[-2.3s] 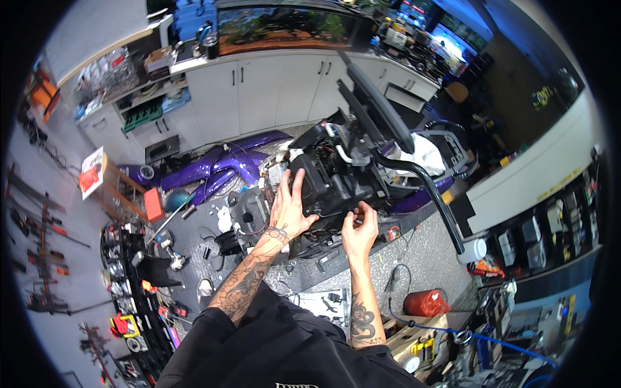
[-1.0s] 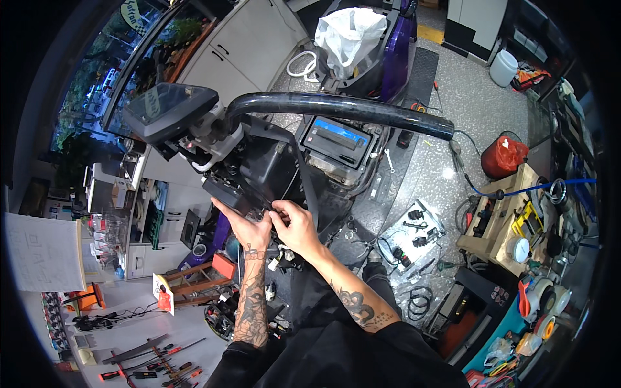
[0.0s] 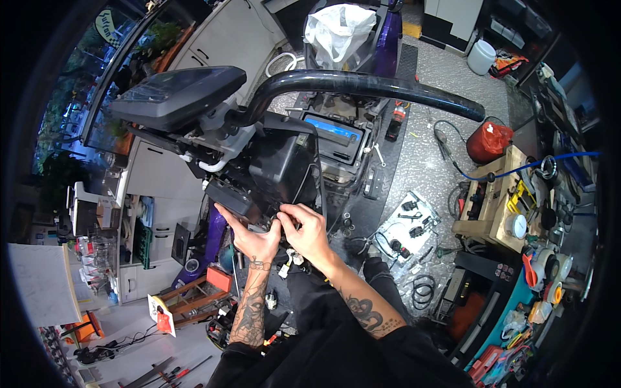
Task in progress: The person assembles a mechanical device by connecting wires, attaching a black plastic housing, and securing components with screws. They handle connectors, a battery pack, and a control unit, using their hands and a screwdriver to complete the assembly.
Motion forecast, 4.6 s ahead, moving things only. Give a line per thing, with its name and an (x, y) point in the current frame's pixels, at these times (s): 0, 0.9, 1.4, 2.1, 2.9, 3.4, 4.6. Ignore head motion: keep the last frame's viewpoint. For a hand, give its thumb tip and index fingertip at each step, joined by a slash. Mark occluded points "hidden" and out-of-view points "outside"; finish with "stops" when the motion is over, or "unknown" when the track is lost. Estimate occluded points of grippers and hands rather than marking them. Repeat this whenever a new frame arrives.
black wiring harness with white and yellow connectors: (281, 221) (298, 224) (317, 226) (337, 209) (331, 210) (365, 209) (310, 190)
left hand: (274, 218)/(214, 203) (281, 217)/(216, 204) (261, 205)/(255, 190) (251, 165)/(225, 171) (294, 239)/(289, 233) (337, 233)/(331, 219) (262, 194)/(259, 191)
right hand: (282, 213)/(284, 206) (300, 222)/(297, 218) (321, 237)/(316, 248) (344, 229)/(337, 223) (328, 224)/(322, 221) (352, 217)/(348, 212) (333, 165)/(330, 160)

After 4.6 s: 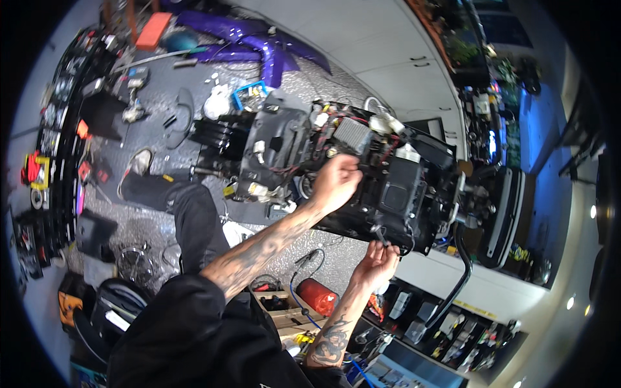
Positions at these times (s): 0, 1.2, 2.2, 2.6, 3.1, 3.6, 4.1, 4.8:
black wiring harness with white and yellow connectors: (381, 238) hidden (276, 196) stops
left hand: (360, 174)/(355, 162) (303, 223)/(297, 226) (262, 212)/(257, 211) (424, 260)/(418, 251) (452, 278)/(451, 280) (429, 266)/(433, 265) (428, 271)/(428, 270) (369, 295)/(362, 297)
right hand: (391, 248)/(395, 246) (248, 325)/(250, 324) (272, 291)/(274, 286) (278, 294)/(282, 287) (250, 311)/(252, 307) (271, 305)/(274, 300) (260, 309)/(263, 304) (262, 305)/(264, 300)

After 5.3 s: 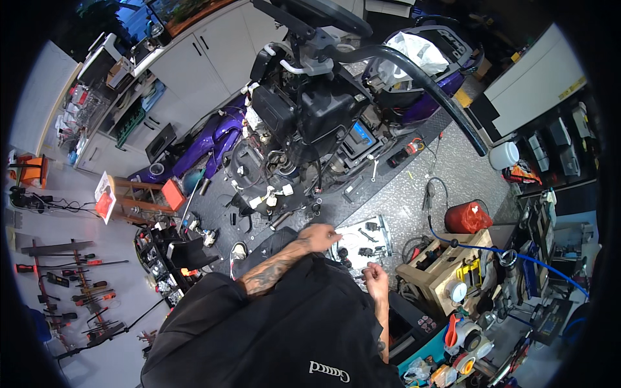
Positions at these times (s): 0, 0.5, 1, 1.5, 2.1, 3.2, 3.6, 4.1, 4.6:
black wiring harness with white and yellow connectors: (274, 197) (274, 197) (274, 197) (274, 197) (274, 197) (278, 191) (278, 189) (289, 193) (283, 191)
left hand: (342, 237)/(333, 237) (283, 213)/(277, 211) (298, 231)/(285, 223) (235, 224)/(240, 226) (252, 167)/(257, 162) (270, 180)/(273, 174) (271, 181)/(274, 174) (281, 129)/(291, 122) (298, 119)/(306, 111)
right hand: (366, 271)/(367, 264) (362, 262)/(363, 256) (344, 257)/(344, 250) (297, 217)/(295, 214) (307, 211)/(307, 206) (317, 154)/(321, 156) (315, 150)/(318, 156) (317, 153)/(319, 160) (310, 153)/(315, 158)

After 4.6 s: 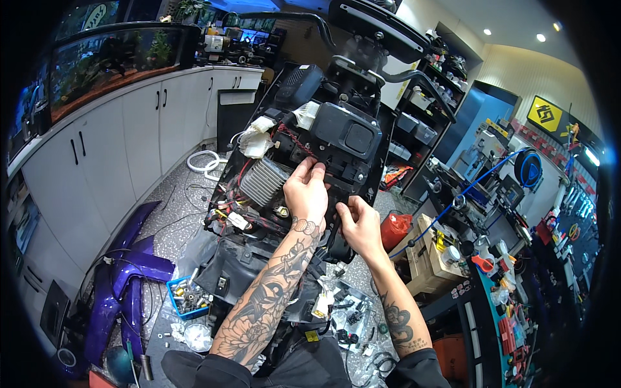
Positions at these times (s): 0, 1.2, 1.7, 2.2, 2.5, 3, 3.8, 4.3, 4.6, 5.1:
black wiring harness with white and yellow connectors: (332, 272) (328, 255) (319, 243) (306, 214) (324, 235) (327, 253) (340, 238) (336, 239) (329, 234) (325, 215)
left hand: (321, 165)/(318, 158) (312, 266)/(310, 256) (314, 255)/(307, 246) (314, 214)/(313, 210) (328, 205)/(329, 208) (317, 207)/(317, 206) (332, 224)/(319, 210) (332, 226)/(320, 212) (333, 221)/(321, 207) (332, 217)/(322, 207)
right hand: (339, 206)/(343, 210) (376, 205)/(383, 198) (334, 255)/(336, 234) (314, 226)/(317, 213) (338, 283)/(352, 255) (341, 313)/(337, 297) (377, 214)/(373, 200) (352, 207)/(340, 188) (328, 219)/(316, 200) (333, 198)/(327, 184)

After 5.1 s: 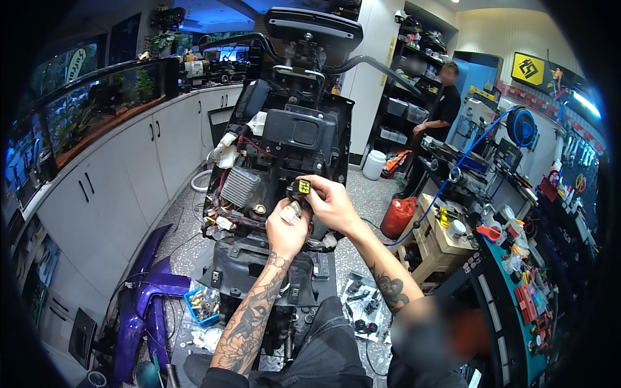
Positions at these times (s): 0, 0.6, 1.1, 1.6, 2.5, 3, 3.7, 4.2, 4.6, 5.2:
black wiring harness with white and yellow connectors: (301, 209) (286, 205) (294, 219) (290, 217) (299, 209) (295, 211) (291, 201) (290, 193) (295, 196) (300, 195)
left hand: (308, 209)/(299, 203) (286, 199)/(276, 194) (288, 208)/(274, 200) (285, 202)/(274, 195) (288, 188)/(277, 194) (284, 187)/(273, 196) (290, 202)/(271, 188) (288, 192)/(266, 189) (293, 203)/(282, 173) (293, 193)/(263, 180)
right hand: (304, 192)/(297, 181) (293, 204)/(296, 202) (303, 227)/(315, 206) (303, 227)/(305, 210) (304, 219)/(317, 211) (302, 220)/(313, 212) (305, 203)/(316, 195) (304, 193)/(326, 191) (305, 195)/(319, 190) (314, 203)/(317, 183)

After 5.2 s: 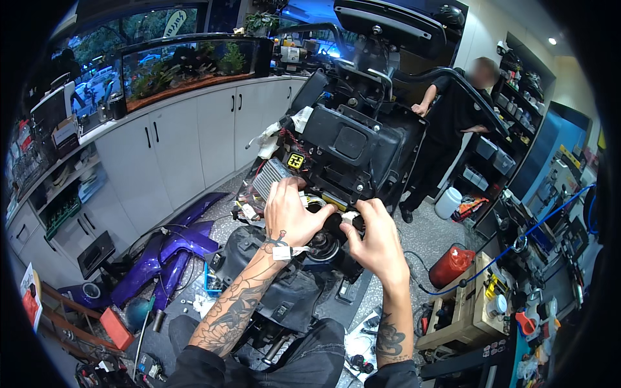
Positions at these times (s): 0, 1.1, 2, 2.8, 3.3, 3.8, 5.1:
left hand: (329, 207)/(302, 183) (326, 196)/(313, 193) (331, 218)/(318, 188) (331, 211)/(330, 184) (338, 209)/(332, 185) (340, 210)/(333, 186) (304, 184)/(299, 173)
right hand: (346, 226)/(358, 205) (347, 228)/(356, 205) (352, 218)/(363, 202) (352, 222)/(365, 208) (360, 218)/(373, 206) (361, 219)/(375, 209) (356, 223)/(369, 212)

